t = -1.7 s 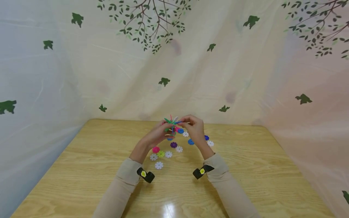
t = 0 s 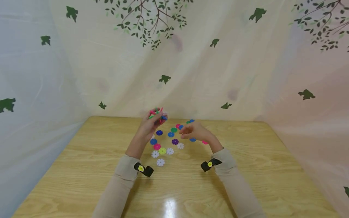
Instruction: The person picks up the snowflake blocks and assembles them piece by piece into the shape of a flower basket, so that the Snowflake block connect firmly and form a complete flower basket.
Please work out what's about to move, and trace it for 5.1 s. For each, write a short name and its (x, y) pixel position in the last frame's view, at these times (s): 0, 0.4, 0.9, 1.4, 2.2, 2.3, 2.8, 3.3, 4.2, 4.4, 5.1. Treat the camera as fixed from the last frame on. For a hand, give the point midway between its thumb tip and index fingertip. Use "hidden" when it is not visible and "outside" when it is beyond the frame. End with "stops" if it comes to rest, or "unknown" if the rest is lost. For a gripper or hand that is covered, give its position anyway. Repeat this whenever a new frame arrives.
multicolored snowflake block assembly: (158, 116) (159, 116) (159, 117) (165, 121) (170, 123) (170, 123) (170, 123) (171, 123) (166, 118) (165, 118) (162, 117)
white snowflake block: (181, 146) (181, 146) (183, 145) (184, 124) (179, 117) (179, 117) (179, 117) (179, 117) (177, 117) (176, 118) (171, 119)
left hand: (162, 111) (160, 111) (163, 111) (170, 117) (176, 122) (177, 122) (176, 123) (175, 124) (172, 116) (170, 116) (167, 116)
right hand: (181, 135) (181, 144) (183, 144) (184, 123) (180, 115) (180, 115) (180, 116) (181, 117) (180, 116) (179, 116) (177, 139)

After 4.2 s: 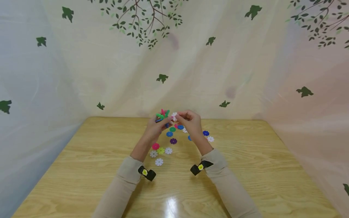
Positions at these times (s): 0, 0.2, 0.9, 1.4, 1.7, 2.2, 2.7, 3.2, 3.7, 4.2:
white snowflake block: (174, 116) (173, 117) (169, 119) (170, 124) (169, 125) (168, 125) (170, 127) (171, 126) (172, 128) (167, 125)
purple snowflake block: (173, 141) (173, 141) (173, 141) (173, 141) (175, 141) (176, 142) (177, 118) (174, 118) stops
left hand: (170, 116) (168, 115) (164, 115) (166, 120) (165, 121) (166, 120) (167, 122) (167, 122) (168, 123) (166, 113)
right hand: (177, 115) (177, 115) (176, 138) (174, 142) (176, 141) (177, 142) (177, 117) (175, 116) stops

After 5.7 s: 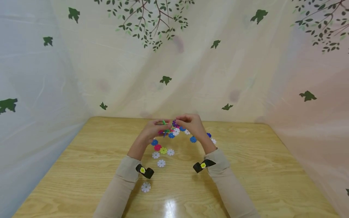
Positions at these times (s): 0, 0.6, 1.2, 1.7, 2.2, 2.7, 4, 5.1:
multicolored snowflake block assembly: (166, 127) (161, 121) (161, 121) (163, 120) (165, 121) (166, 120) (164, 117) (161, 118)
white snowflake block: (176, 131) (169, 120) (171, 119) (172, 116) (174, 116) (174, 115) (173, 117) (166, 125)
purple snowflake block: (176, 124) (165, 114) (166, 113) (166, 111) (168, 112) (168, 111) (171, 109) (169, 117)
white snowflake block: (171, 152) (171, 152) (173, 149) (174, 127) (172, 123) (173, 122) (168, 122) (159, 124)
left hand: (171, 123) (163, 118) (164, 118) (166, 118) (167, 117) (167, 116) (165, 111) (162, 116)
right hand: (177, 120) (172, 147) (173, 150) (175, 125) (174, 123) (175, 122) (171, 125) (162, 166)

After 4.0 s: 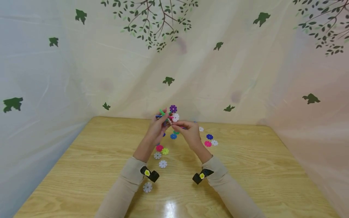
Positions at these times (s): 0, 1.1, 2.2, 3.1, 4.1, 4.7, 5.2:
multicolored snowflake block assembly: (167, 117) (163, 119) (171, 124) (172, 125) (167, 123) (167, 124) (169, 125)
white snowflake block: (175, 117) (168, 125) (173, 132) (175, 135) (164, 130) stops
purple snowflake block: (173, 109) (172, 117) (179, 126) (182, 129) (171, 129) (170, 131) (171, 133)
white snowflake block: (170, 122) (162, 124) hidden hidden hidden hidden hidden
white snowflake block: (163, 164) (163, 165) (184, 117) (181, 121) (176, 123) (176, 125) (177, 129)
left hand: (168, 112) (165, 116) (174, 120) (175, 122) (170, 115) (171, 117) (174, 120)
right hand: (173, 125) (164, 166) (186, 115) (183, 120) (179, 122) (193, 136) (195, 140)

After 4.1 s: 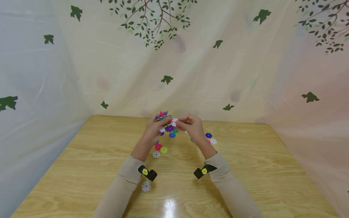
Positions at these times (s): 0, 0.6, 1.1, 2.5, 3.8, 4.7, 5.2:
multicolored snowflake block assembly: (165, 122) (166, 123) (168, 124) (172, 126) (173, 121) (165, 120) (166, 120)
purple snowflake block: (170, 128) (169, 130) (169, 132) (172, 135) (170, 129) hidden hidden
white snowflake block: (174, 122) (175, 124) (176, 128) (179, 130) (178, 127) (168, 127) (167, 128)
blue snowflake block: (194, 140) (194, 140) (194, 138) (182, 123) (182, 122) (175, 125) (175, 126)
left hand: (168, 114) (170, 116) (173, 119) (176, 121) (174, 115) (168, 115) (169, 115)
right hand: (178, 121) (192, 135) (193, 139) (182, 121) (184, 122) (205, 137) (206, 143)

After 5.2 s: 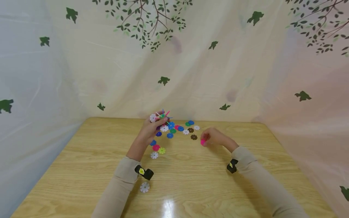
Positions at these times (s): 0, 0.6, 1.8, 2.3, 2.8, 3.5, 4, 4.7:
purple snowflake block: hidden hidden (162, 132) (158, 127) (154, 121) stops
blue snowflake block: (171, 125) (172, 128) (175, 129) (172, 128) (167, 129) (163, 130) stops
pink snowflake block: (203, 142) (186, 124) (178, 122) (176, 122) (173, 125) (171, 127) stops
white snowflake block: (211, 141) (211, 141) (211, 141) (211, 141) (211, 141) (211, 141) (207, 141) (179, 121)
right hand: (203, 143) (187, 122) (179, 120) (178, 119) (178, 123) (211, 139) (207, 141) (180, 119)

